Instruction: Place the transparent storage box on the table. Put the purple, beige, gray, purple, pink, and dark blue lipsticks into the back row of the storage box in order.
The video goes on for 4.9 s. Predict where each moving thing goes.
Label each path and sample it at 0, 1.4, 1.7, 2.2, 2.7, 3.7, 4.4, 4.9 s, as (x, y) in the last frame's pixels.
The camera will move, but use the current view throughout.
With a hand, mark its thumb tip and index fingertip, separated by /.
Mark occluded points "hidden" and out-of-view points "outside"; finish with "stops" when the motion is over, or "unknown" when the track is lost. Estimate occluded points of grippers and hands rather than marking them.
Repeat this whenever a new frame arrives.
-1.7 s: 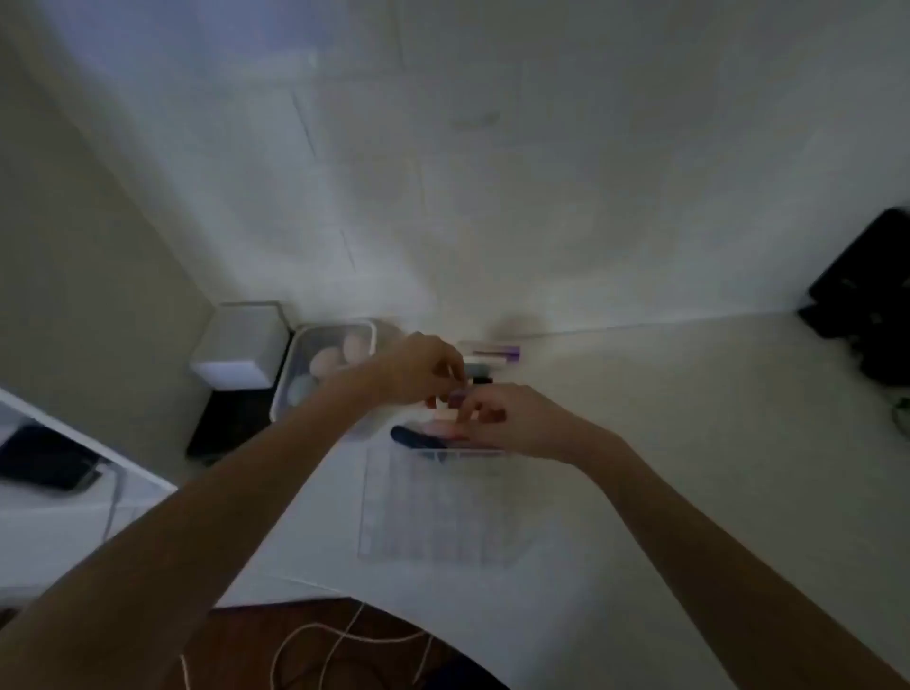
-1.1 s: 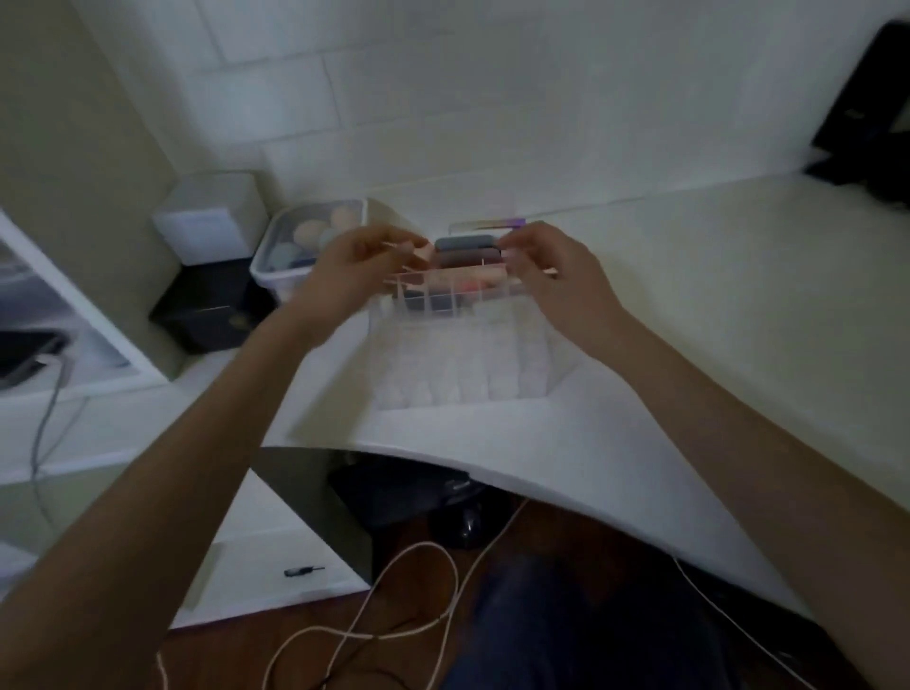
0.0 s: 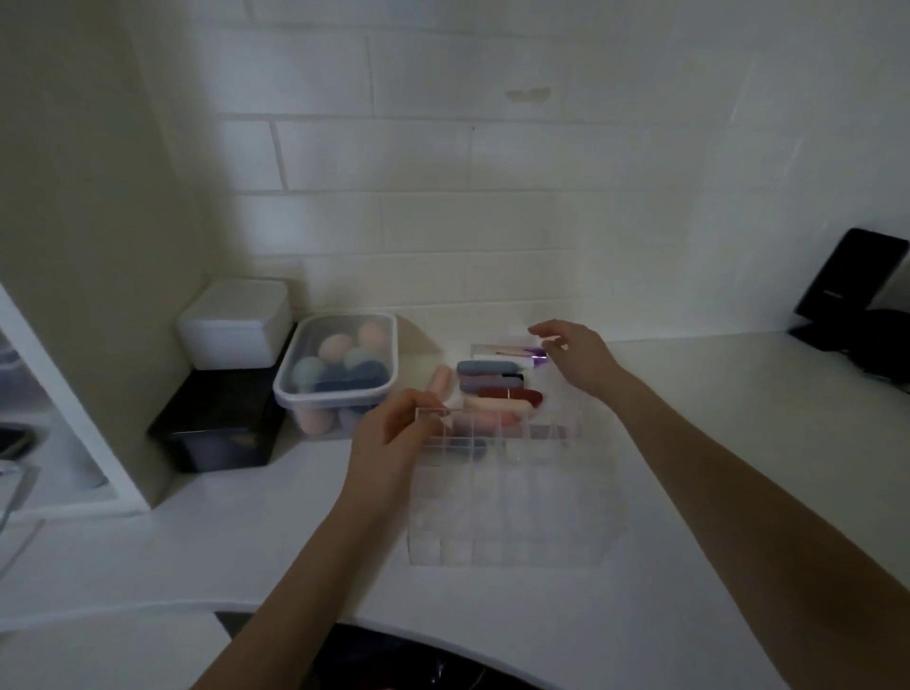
metallic purple-capped lipstick: (522, 353) (430, 400) stops
beige lipstick: (498, 405) (498, 405) (498, 405) (490, 405) (498, 373) (470, 368) (456, 425) (456, 425)
left hand: (437, 418)/(444, 424) (409, 412)/(436, 429) (421, 421)/(435, 439) (413, 417)/(423, 437) (410, 417)/(434, 403) (403, 402)/(394, 360) (421, 423)/(428, 424) (418, 423)/(428, 433)
right hand: (548, 345)/(532, 334) (424, 381)/(437, 367) (513, 336)/(509, 337) (516, 409)/(515, 397) (511, 351)/(507, 347) (468, 348)/(457, 323) (491, 319)/(479, 321) (518, 361)/(501, 355)

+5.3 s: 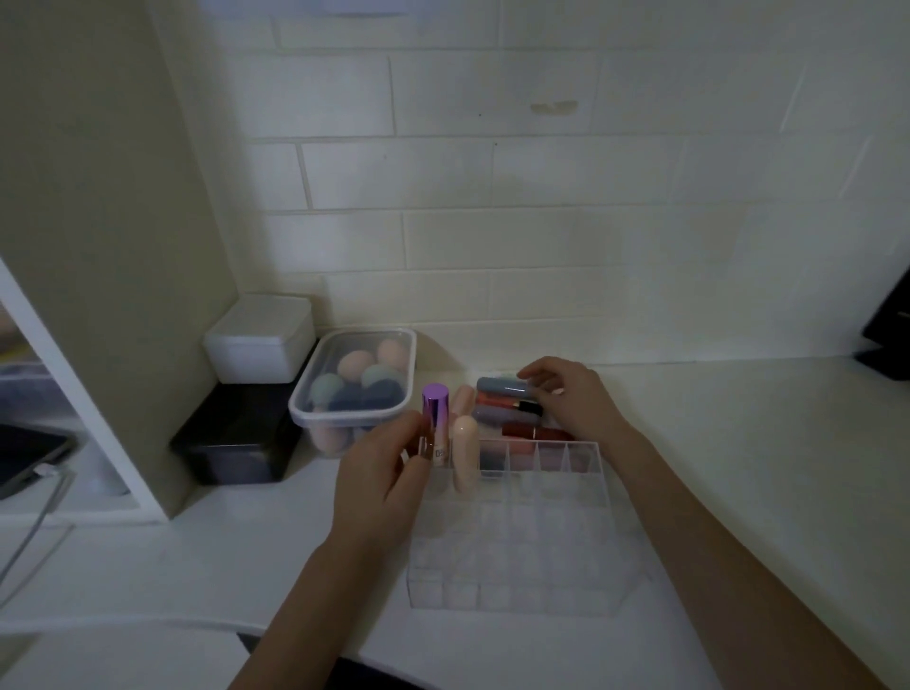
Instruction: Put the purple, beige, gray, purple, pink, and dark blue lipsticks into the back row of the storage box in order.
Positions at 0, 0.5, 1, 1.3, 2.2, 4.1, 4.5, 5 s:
transparent grid storage box: (512, 526) (529, 559) (529, 559) (529, 559) (529, 559) (515, 531) (512, 539) (512, 541)
blue-gray lipstick: (505, 387) (520, 379) (523, 440) (534, 449) (515, 430) (492, 467) stops
muted purple lipstick: (505, 415) (505, 415) hidden hidden hidden (529, 418) (555, 384) (558, 419)
left hand: (425, 451)/(432, 461) (454, 432)/(447, 393) (501, 483)/(509, 427) (512, 498)/(537, 453) (382, 455)/(388, 444) (420, 415)/(438, 426) (433, 423)/(453, 442) (421, 428)/(436, 440)
right hand: (535, 390)/(523, 380) (567, 344)/(542, 345) (561, 388)/(542, 370) (555, 397)/(541, 388) (534, 390)/(531, 378) (531, 417)/(533, 412) (579, 385)/(580, 355) (580, 407)/(570, 369)

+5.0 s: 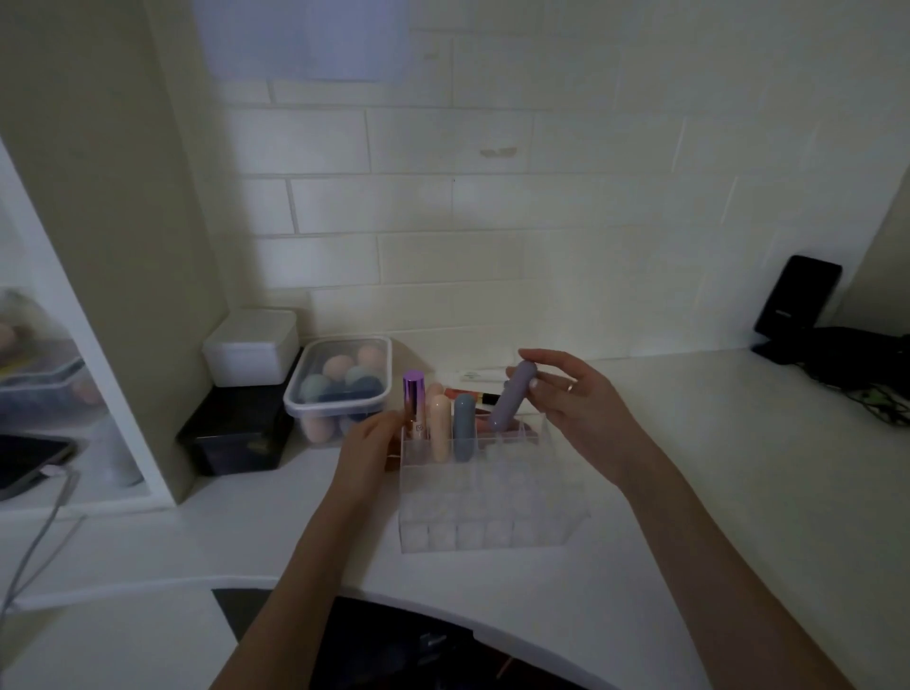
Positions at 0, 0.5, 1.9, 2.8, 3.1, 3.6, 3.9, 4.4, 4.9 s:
muted purple lipstick: (513, 396) (500, 396) (486, 431) stops
mauve pink lipstick: hidden hidden hidden hidden hidden (524, 440) (523, 440) (545, 387) (529, 383)
pale pink lip gloss: (435, 387) (435, 387) (441, 367) (512, 407) (527, 400) stops
left hand: (402, 409)/(416, 416) (404, 419)/(425, 438) (404, 402)/(422, 420) (400, 419)/(420, 439) (391, 420)/(414, 437) stops
right hand: (529, 383)/(520, 353) (518, 379)/(506, 355) (422, 371)/(426, 369) (522, 411)/(523, 410) (517, 442)/(513, 425) (528, 466)/(511, 428) (528, 442)/(527, 437) (560, 358)/(543, 346) (547, 347)/(539, 349)

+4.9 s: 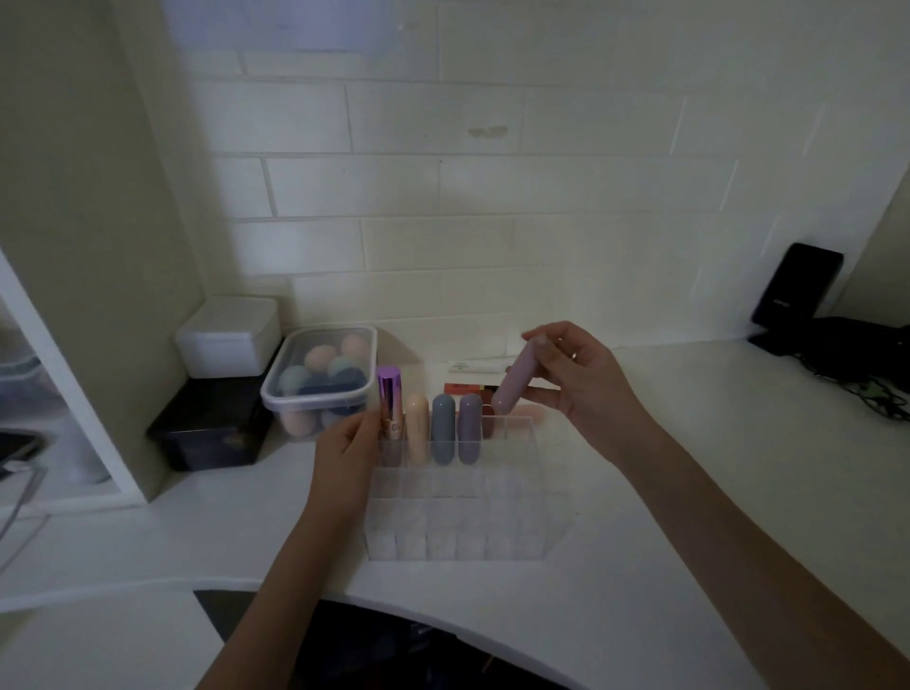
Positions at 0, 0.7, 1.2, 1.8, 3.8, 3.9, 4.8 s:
mauve pink lipstick: (516, 377) (514, 395) (493, 428) stops
left hand: (376, 416)/(396, 439) (379, 411)/(393, 437) (376, 416)/(389, 438) (378, 415)/(389, 445) (402, 429)/(409, 444) (398, 432)/(413, 429) (406, 434)/(412, 429)
right hand: (535, 339)/(527, 341) (517, 346)/(524, 353) (480, 410)/(487, 403) (504, 412)/(495, 377) unknown

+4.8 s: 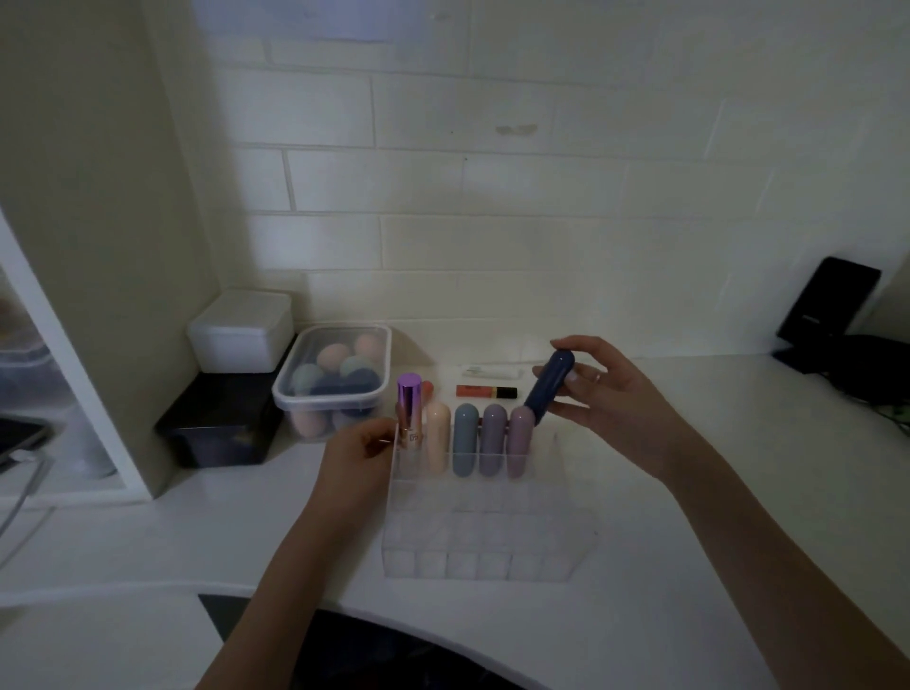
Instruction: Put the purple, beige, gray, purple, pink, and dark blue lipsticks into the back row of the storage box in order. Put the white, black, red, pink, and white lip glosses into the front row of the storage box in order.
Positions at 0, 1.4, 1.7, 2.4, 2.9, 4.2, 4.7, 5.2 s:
transparent grid storage box: (476, 508) (475, 508) (477, 509) (476, 515) (470, 513) (460, 492) (466, 490) (455, 513)
dark blue lipstick: (549, 384) (507, 419) stops
white lip gloss: (492, 373) (492, 373) (492, 373) (492, 373) (490, 369) (387, 423) (384, 450) (384, 450)
left hand: (419, 441)/(426, 435) (426, 456)/(452, 421) (426, 460)/(455, 422) (412, 462)/(426, 452) (403, 458)/(409, 454) (369, 420)/(398, 422) (393, 419)/(416, 416) (381, 428)/(420, 430)
right hand: (564, 372)/(547, 344) (464, 420)/(442, 400) (462, 427)/(436, 415) (503, 355)/(488, 346) (514, 373)/(502, 366) (404, 396)/(404, 392) (464, 331)/(458, 328) (445, 430)/(420, 397)

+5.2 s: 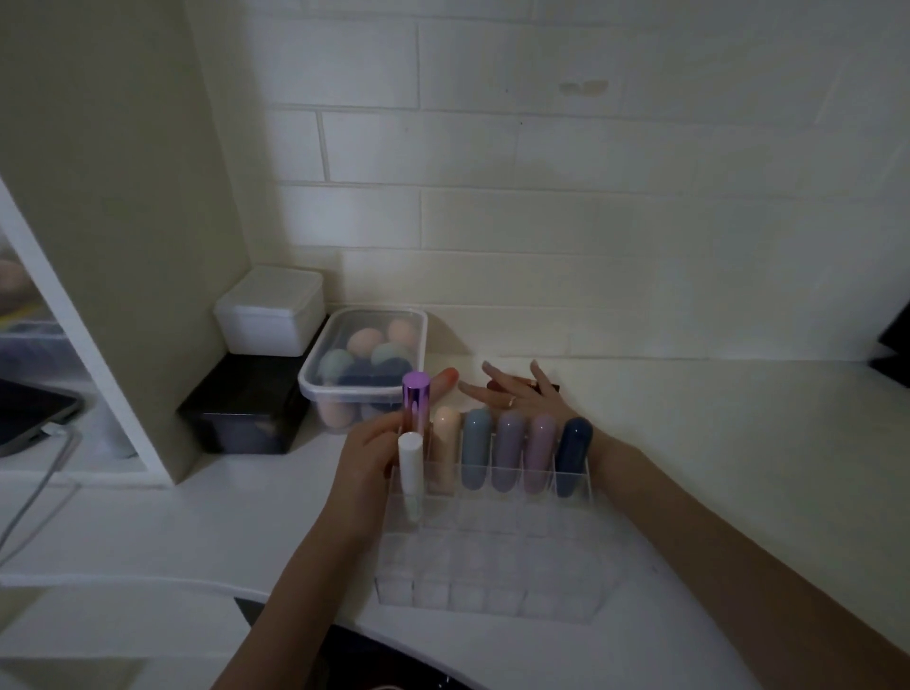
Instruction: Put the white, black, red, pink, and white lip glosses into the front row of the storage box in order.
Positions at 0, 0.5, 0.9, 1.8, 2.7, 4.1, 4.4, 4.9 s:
black-capped red-orange lip gloss: hidden hidden hidden (525, 380) (528, 381) (439, 478) stops
left hand: (411, 427)/(454, 434) (420, 426)/(431, 450) (419, 417)/(450, 437) (428, 422)/(442, 445) (412, 426)/(441, 444) (419, 430)/(438, 445) (413, 427)/(432, 454) (415, 424)/(445, 433)
right hand: (481, 429)/(455, 391) (443, 378)/(430, 382) (532, 344)/(514, 344) (526, 389)/(523, 385) (545, 390)/(538, 380) (432, 447)/(436, 433) (441, 378)/(444, 380) (532, 396)/(525, 371)

